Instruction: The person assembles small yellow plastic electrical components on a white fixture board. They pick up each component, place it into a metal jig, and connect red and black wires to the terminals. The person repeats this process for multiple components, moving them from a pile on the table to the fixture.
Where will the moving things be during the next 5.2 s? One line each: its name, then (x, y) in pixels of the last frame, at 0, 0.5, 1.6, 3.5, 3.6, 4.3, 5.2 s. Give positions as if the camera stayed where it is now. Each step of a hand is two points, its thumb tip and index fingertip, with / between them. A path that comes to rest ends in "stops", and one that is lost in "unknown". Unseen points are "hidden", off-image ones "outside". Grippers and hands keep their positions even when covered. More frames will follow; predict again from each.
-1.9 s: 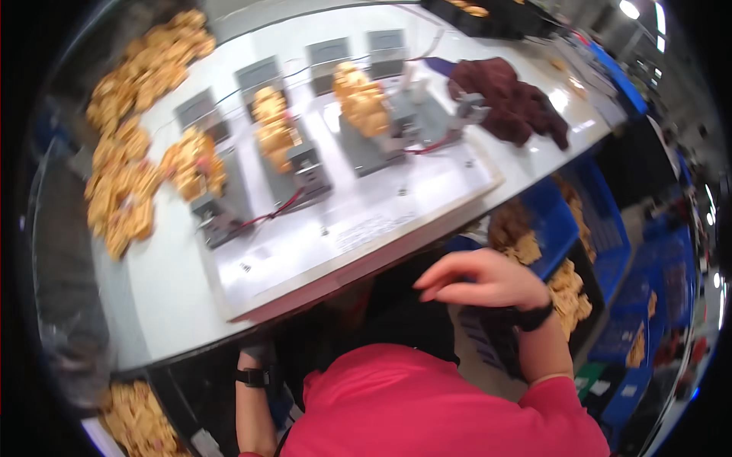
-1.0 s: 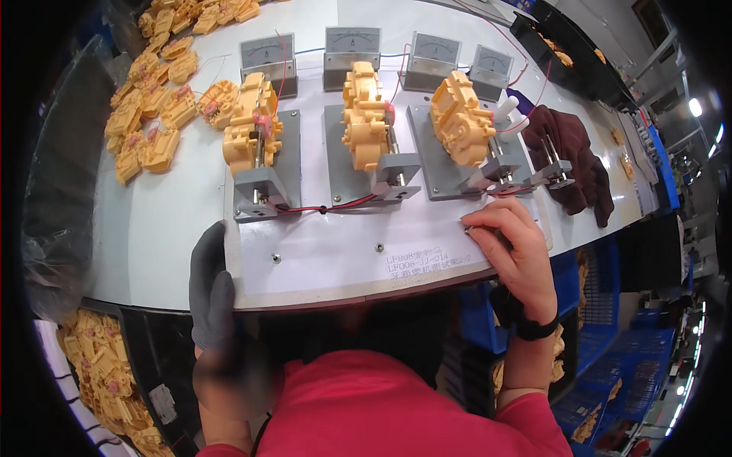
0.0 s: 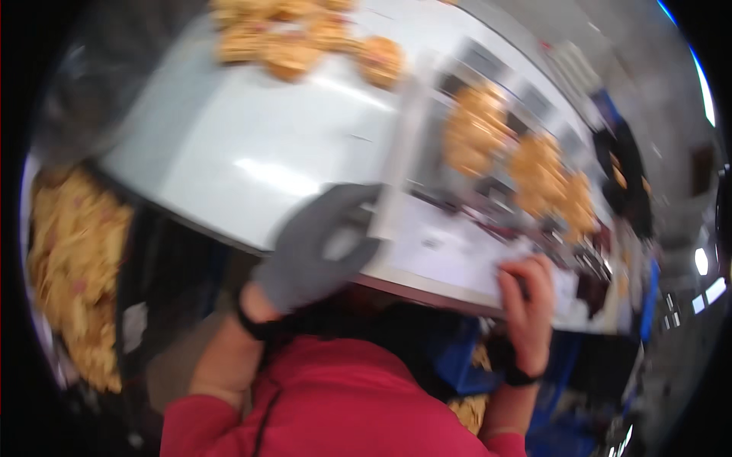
left hand: (374, 242)/(375, 190) (399, 235)/(396, 185) (440, 231)/(431, 228) (407, 241)/(411, 229) (406, 240)/(410, 228) (368, 200)/(368, 180) (380, 194)/(375, 179)
right hand: (502, 279)/(506, 270) (509, 259)/(516, 260) (515, 259)/(516, 257) (488, 274)/(494, 267) (488, 274)/(495, 268) (530, 277)/(530, 277) (529, 277)/(533, 276)

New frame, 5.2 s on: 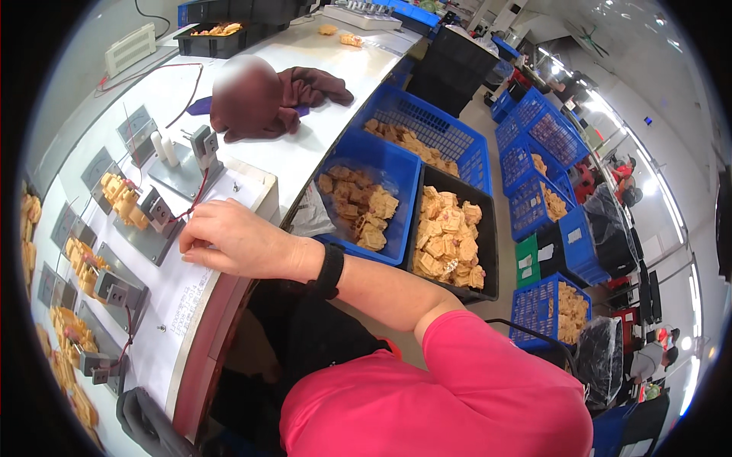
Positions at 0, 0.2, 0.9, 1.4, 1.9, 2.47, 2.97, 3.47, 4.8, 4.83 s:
left hand: (138, 397)/(133, 391) (143, 405)/(134, 399) (154, 388)/(146, 387) (154, 387)/(147, 387) (162, 384)/(148, 384) (161, 387)/(150, 386) (153, 397)/(128, 385) (87, 316)/(67, 289) (124, 419)/(91, 400) (130, 413)/(96, 393)
right hand: (190, 260)/(193, 250) (180, 254)/(177, 243) (171, 363)/(150, 366) (147, 365)/(110, 338) (139, 351)/(101, 305) (133, 357)/(95, 313) (138, 370)/(102, 342) (142, 369)/(115, 351) (169, 327)/(142, 314) (172, 324)/(150, 312)

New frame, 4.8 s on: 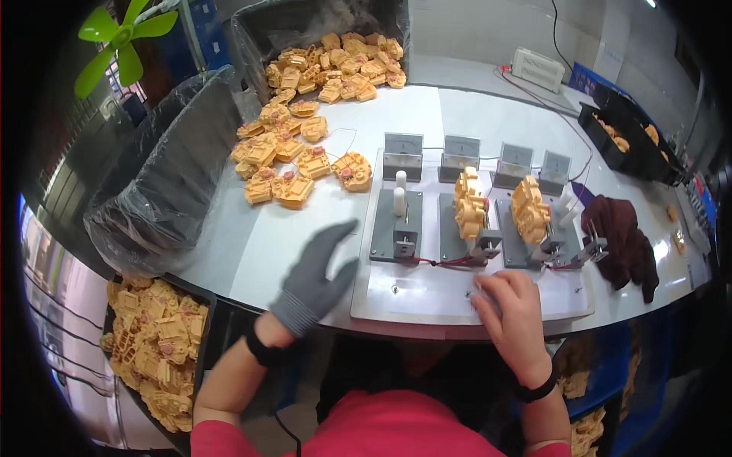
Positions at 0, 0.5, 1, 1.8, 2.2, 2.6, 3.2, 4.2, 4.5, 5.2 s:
yellow plastic gearbox: (469, 203) (469, 203) (469, 203) (469, 203) (469, 203) (469, 203) (469, 203) (190, 100) hidden hidden
left hand: (347, 260)/(345, 220) (373, 278)/(377, 238) (375, 280)/(378, 240) (377, 280)/(377, 239) (378, 279)/(377, 239) (377, 278)/(376, 240) (375, 277)/(376, 238) (197, 113)/(201, 78) (127, 164)/(124, 153) (359, 280)/(353, 243)
right hand: (472, 296)/(475, 275) (469, 297)/(473, 289) (476, 306)/(476, 292) (479, 306)/(480, 294) (477, 305)/(480, 286) (478, 304)/(482, 284) (483, 278)/(502, 242) (468, 282)/(479, 257) (473, 282)/(489, 250) (536, 286)/(544, 273)

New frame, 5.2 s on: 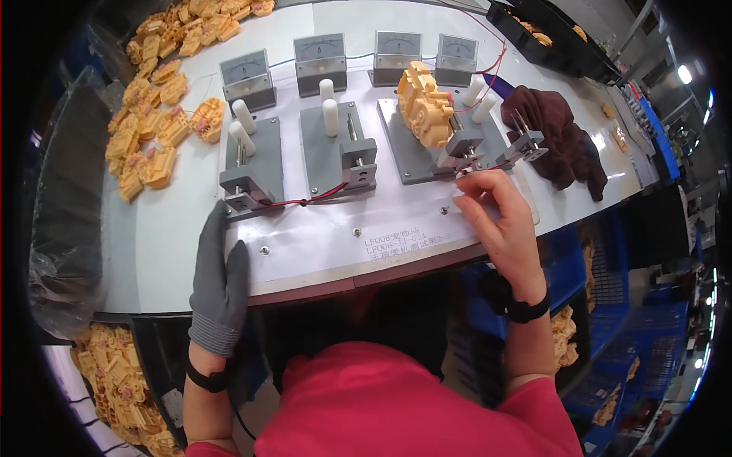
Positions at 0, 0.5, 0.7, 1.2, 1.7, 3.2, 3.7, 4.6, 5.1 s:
yellow plastic gearbox: (424, 105) (424, 105) (424, 105) (424, 105) (424, 105) (398, 36) hidden hidden hidden
yellow plastic gearbox: (158, 167) (158, 167) (158, 167) (158, 167) (158, 167) (158, 167) (158, 167) (181, 183) (165, 205)
right hand: (457, 203)/(465, 185) (451, 213)/(455, 205) (454, 213)/(456, 203) (450, 216)/(452, 205) (450, 218)/(453, 208) (466, 198)/(476, 177) (474, 193)/(485, 172) (486, 190)/(507, 156) (275, 229)/(269, 170)

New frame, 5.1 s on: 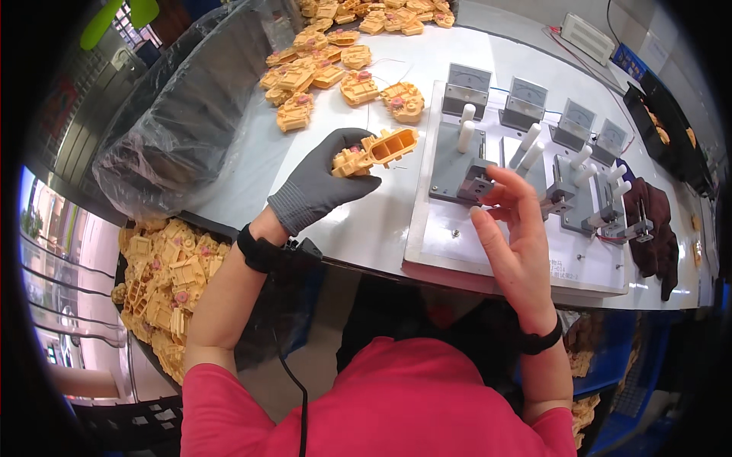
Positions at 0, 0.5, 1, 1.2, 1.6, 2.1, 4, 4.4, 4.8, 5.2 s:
yellow plastic gearbox: (374, 152) (413, 108) (478, 119) (474, 130) (471, 138) stops
yellow plastic gearbox: (403, 102) (403, 102) (403, 102) (403, 102) (403, 102) (399, 113) (515, 88) (529, 125) (546, 140) (547, 136)
left hand: (378, 182)/(370, 141) (397, 127)/(398, 95) (452, 148)/(492, 134) (434, 162)/(493, 125) (377, 120)/(385, 78) (404, 127)/(406, 99) (484, 88)/(515, 81) (504, 124)/(535, 129) (532, 133)/(551, 137) (532, 126)/(555, 130)
right hand: (474, 219)/(490, 172) (459, 232)/(472, 198) (457, 237)/(472, 200) (456, 236)/(475, 195) (470, 229)/(492, 198) (475, 229)/(493, 200) (536, 242)/(545, 217) stops

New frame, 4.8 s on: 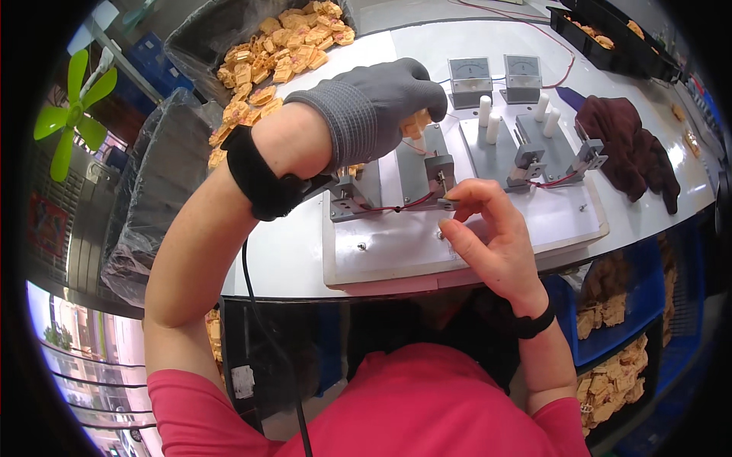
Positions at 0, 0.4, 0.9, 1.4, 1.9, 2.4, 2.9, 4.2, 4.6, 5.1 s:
yellow plastic gearbox: (415, 119) (419, 114) (407, 118) (415, 147) (417, 125) (417, 125) (417, 125) (417, 125) (417, 125) hidden
yellow plastic gearbox: (276, 142) (276, 142) (276, 142) (276, 142) (276, 142) (279, 152) (223, 151) (509, 232) (522, 209) (491, 140)
left hand: (400, 120)/(424, 112) (400, 112)/(430, 102) (391, 120)/(424, 114) (382, 144)/(447, 127) (272, 155)/(263, 133) (293, 167)/(281, 145) (216, 148)/(237, 140) (485, 259)/(458, 164) (464, 173)/(449, 129) (395, 68)/(434, 84)
right hand: (443, 228)/(451, 195) (444, 223)/(451, 192) (439, 227)/(448, 196) (436, 223)/(445, 188) (466, 211)/(477, 169) (475, 205)/(486, 166) (469, 204)/(479, 166) (500, 273)/(540, 242) (490, 230)/(527, 196) (538, 175)/(539, 150)

